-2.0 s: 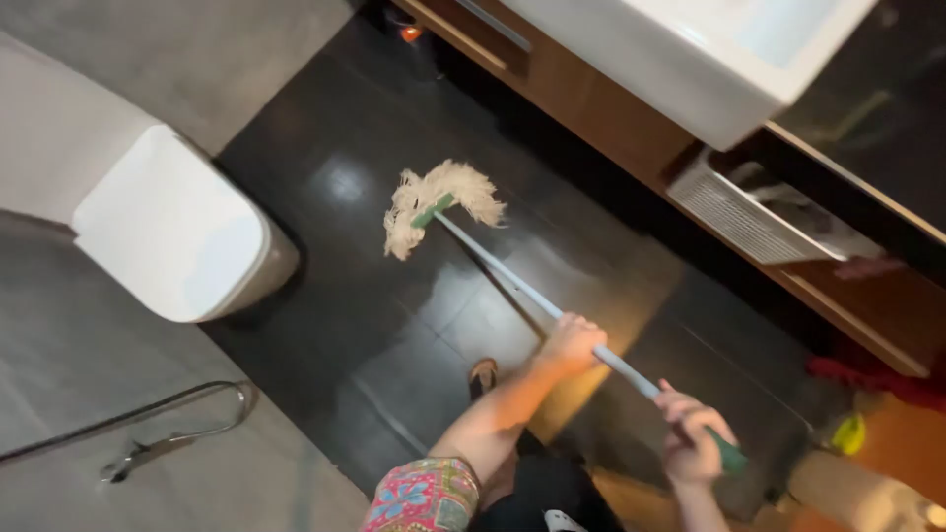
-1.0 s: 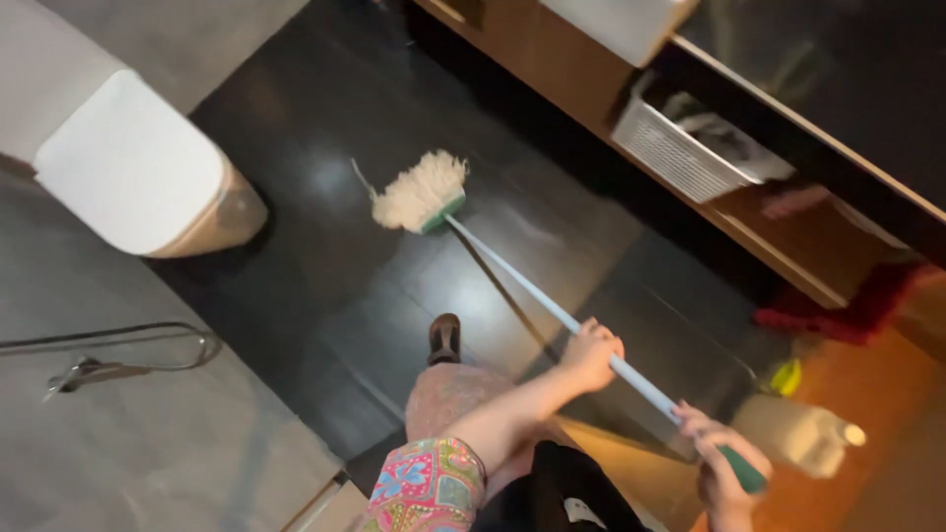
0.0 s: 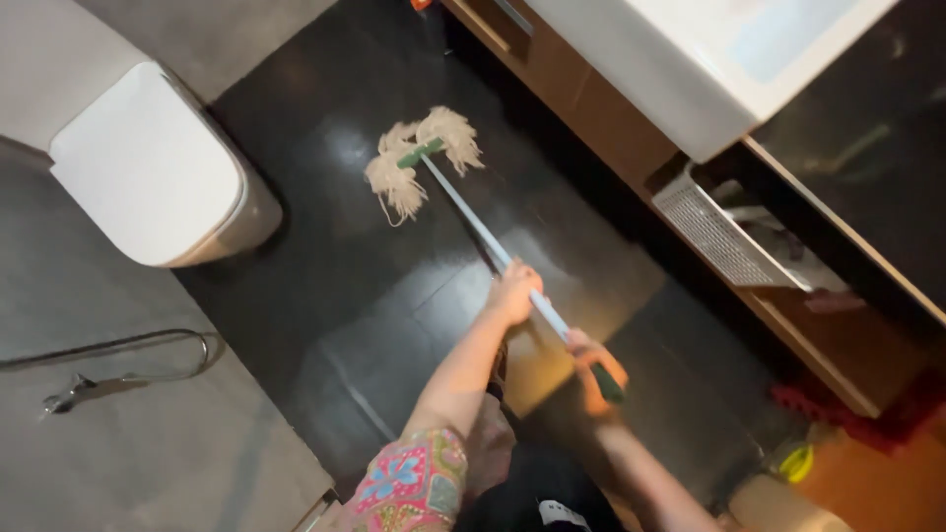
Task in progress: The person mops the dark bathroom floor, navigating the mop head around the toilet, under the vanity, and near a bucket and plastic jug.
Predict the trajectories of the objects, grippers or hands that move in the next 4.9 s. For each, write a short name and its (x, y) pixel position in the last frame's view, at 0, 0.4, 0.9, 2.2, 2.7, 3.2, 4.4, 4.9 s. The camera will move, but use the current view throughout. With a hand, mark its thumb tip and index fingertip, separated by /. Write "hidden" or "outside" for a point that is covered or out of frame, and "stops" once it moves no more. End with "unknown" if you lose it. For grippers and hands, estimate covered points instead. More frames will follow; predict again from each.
string mop with pale blue handle: (489, 239) (480, 215) (659, 377) (485, 237) (584, 435) (540, 441) (428, 400) outside
left hand: (548, 302)/(539, 295) (535, 273)/(527, 262) (738, 456)/(739, 448) (525, 298)/(530, 293) (653, 491)/(650, 479) (619, 504)/(617, 487) (506, 425)/(495, 413) outside
right hand: (575, 357)/(571, 356) (565, 327)/(569, 331) outside (566, 361)/(571, 367) outside outside outside outside

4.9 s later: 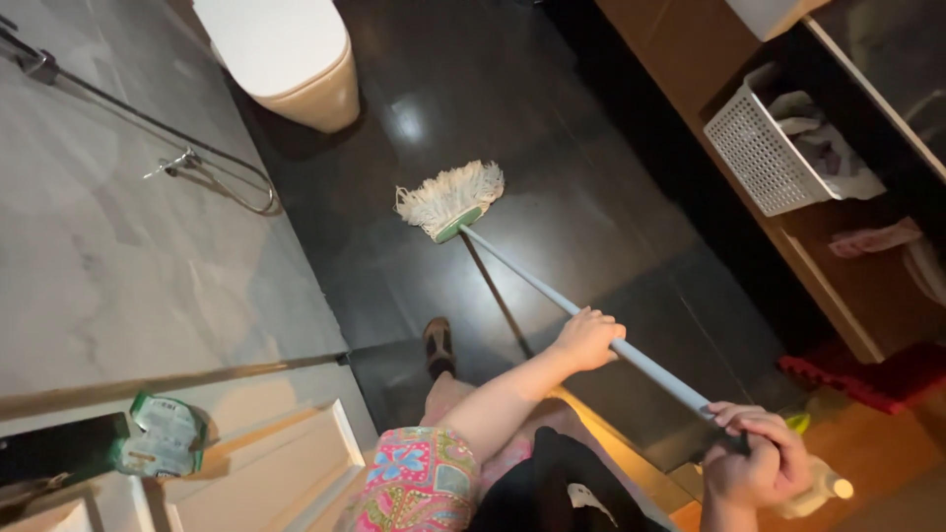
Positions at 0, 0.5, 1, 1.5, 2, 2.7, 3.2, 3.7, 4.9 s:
string mop with pale blue handle: (569, 307) (469, 221) (380, 156) (471, 257) (499, 291) (323, 178) (369, 224) (456, 310) (326, 177)
left hand: (618, 356)/(620, 342) (523, 278)/(524, 271) (433, 219)/(439, 212) (543, 298)/(537, 286) (574, 323)/(569, 318) (401, 215)/(397, 206) (447, 237)/(441, 230) (538, 313)/(531, 307) (387, 208)/(384, 198)
right hand: (756, 431)/(746, 427) (597, 323)/(581, 315) (460, 238)/(445, 234) (646, 327)/(631, 322) (709, 356)/(700, 355) (433, 216)/(418, 213) (516, 220)/(499, 215) (678, 295)/(654, 299) (416, 190)/(417, 194)

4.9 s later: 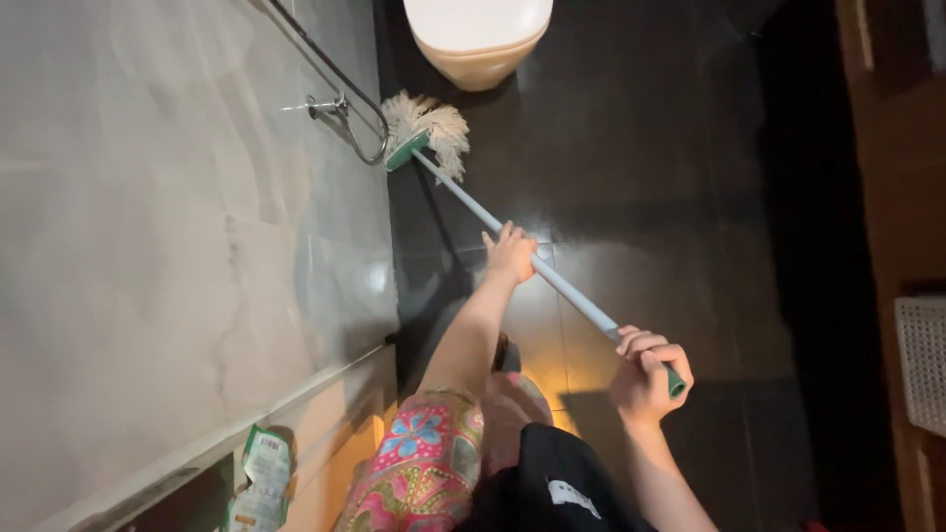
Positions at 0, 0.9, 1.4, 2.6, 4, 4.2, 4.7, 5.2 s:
string mop with pale blue handle: (504, 233) (606, 479) (646, 394) (735, 492) (689, 311) (743, 432) outside (787, 397)
left hand: (536, 267)/(536, 254) (643, 477)/(631, 471) (669, 386)/(655, 392) (753, 524)/(745, 513) (661, 343)/(667, 334) (734, 455)/(726, 444) outside (760, 432)/(770, 418)
right hand: (645, 358)/(643, 363) outside outside outside (801, 491)/(797, 495) outside outside outside

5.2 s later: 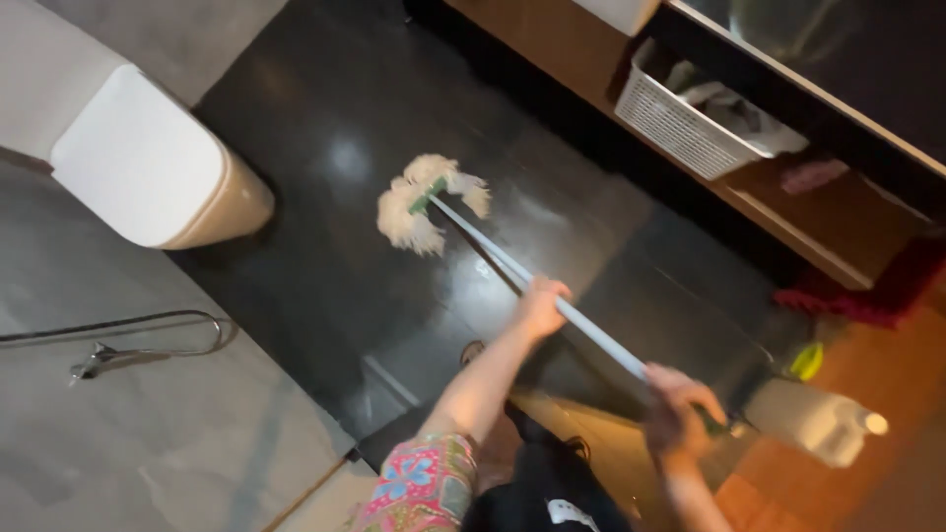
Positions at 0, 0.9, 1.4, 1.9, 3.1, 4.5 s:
string mop with pale blue handle: (532, 281) (628, 365) (620, 414) (514, 240) (591, 412) (563, 218)
left hand: (570, 311)/(566, 295) (696, 433)/(694, 410) (685, 511)/(686, 502) (560, 307)/(561, 293) (654, 503)/(638, 445) (601, 275)/(574, 254)
right hand: (681, 403)/(674, 399) outside outside (590, 379)/(593, 344) outside (613, 348)/(617, 325)

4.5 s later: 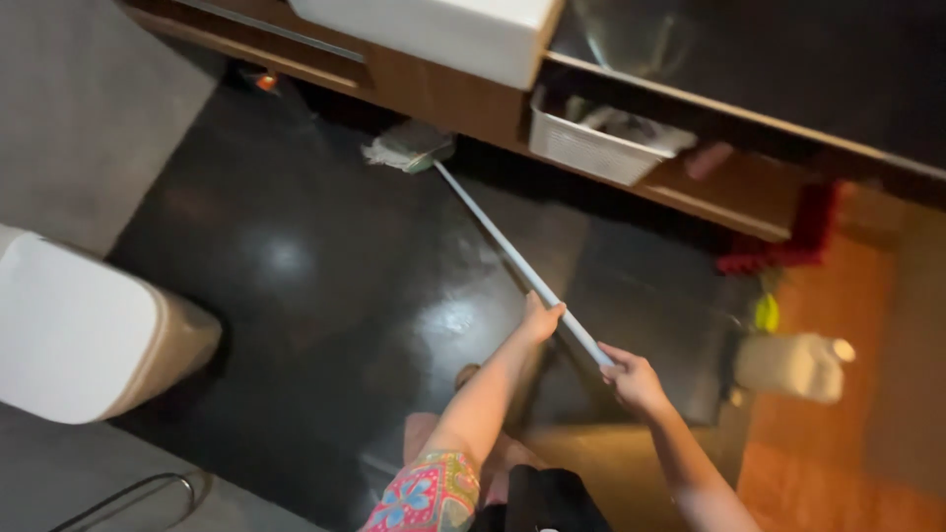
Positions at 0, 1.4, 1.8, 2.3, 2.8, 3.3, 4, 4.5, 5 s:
string mop with pale blue handle: (516, 259) (531, 244) (574, 335) (587, 413) (517, 230) (545, 266) (611, 448) (536, 253) (551, 265)
left hand: (568, 300)/(536, 288) (555, 316)/(556, 305) (619, 404)/(626, 397) (618, 445)/(598, 404) (542, 268)/(521, 239) (597, 343)/(571, 300) outside/(664, 480) (575, 324)/(558, 300) (583, 342)/(561, 314)
right hand: (605, 367)/(599, 343) (544, 332)/(541, 318) (651, 495)/(645, 451) outside (540, 316)/(544, 288) (601, 399)/(604, 365) outside (557, 356)/(556, 333) (591, 380)/(592, 352)

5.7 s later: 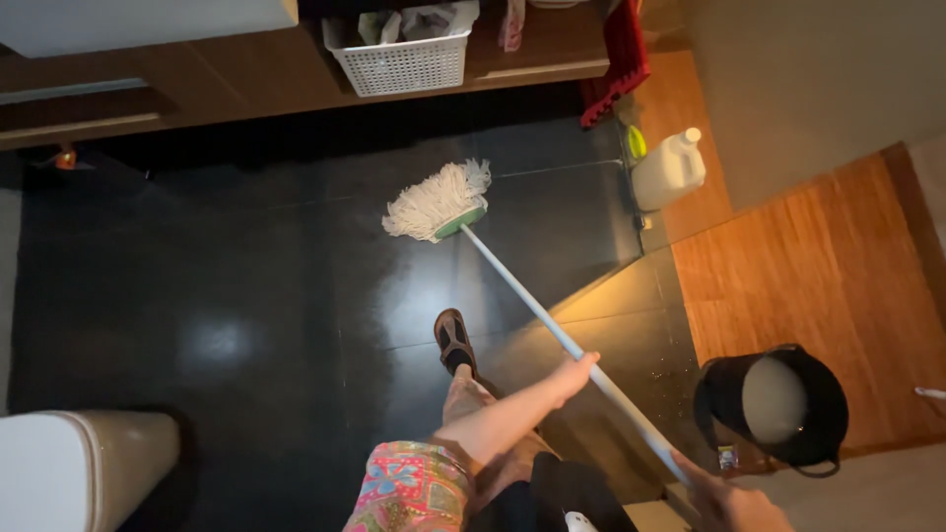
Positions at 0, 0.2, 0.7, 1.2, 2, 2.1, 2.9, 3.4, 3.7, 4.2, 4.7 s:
string mop with pale blue handle: (559, 332) (540, 298) (441, 163) (483, 213) (520, 255) (502, 219) (533, 219) (606, 357) (579, 304) (495, 158) (547, 239)
left hand: (598, 350)/(587, 350) (570, 304)/(552, 303) (490, 213)/(473, 215) (541, 253)/(518, 244) (558, 273)/(522, 253) (538, 248)/(504, 237) (574, 268)/(550, 245) (654, 402)/(644, 375) (617, 341)/(615, 330) (540, 210)/(534, 203) (604, 312)/(607, 297)
right hand: (701, 494)/(682, 452) (657, 440)/(644, 391) (485, 239)/(482, 231) (563, 307)/(554, 287) (594, 387)/(591, 352) (562, 328)/(556, 300) (620, 314)/(609, 290) outside/(717, 487) (685, 464)/(674, 415) (530, 232)/(527, 226) (635, 363)/(628, 334)

